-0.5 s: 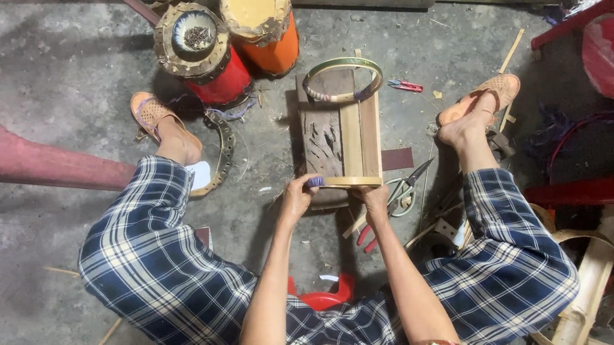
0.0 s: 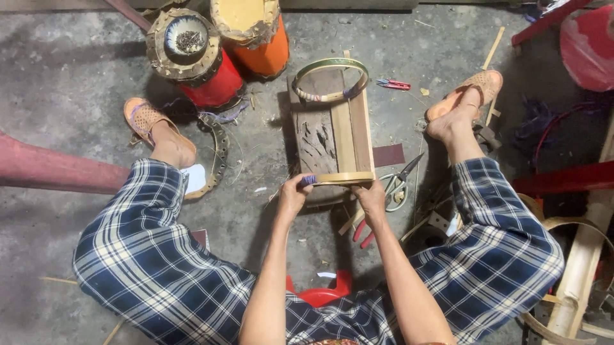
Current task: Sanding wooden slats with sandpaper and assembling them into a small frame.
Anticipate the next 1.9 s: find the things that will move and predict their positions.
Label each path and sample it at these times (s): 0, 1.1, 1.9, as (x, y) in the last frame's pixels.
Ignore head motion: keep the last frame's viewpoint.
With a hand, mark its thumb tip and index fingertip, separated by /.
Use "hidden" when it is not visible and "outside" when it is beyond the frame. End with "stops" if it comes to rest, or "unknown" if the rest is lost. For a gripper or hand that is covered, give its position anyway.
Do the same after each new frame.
bamboo hoop and wooden slat frame: (342, 127) (316, 132) (318, 134)
left hand: (313, 189)/(314, 177) (296, 186)/(292, 181) (297, 189)/(292, 182)
right hand: (353, 189)/(361, 175) (365, 173)/(370, 166) (364, 166)/(360, 162)

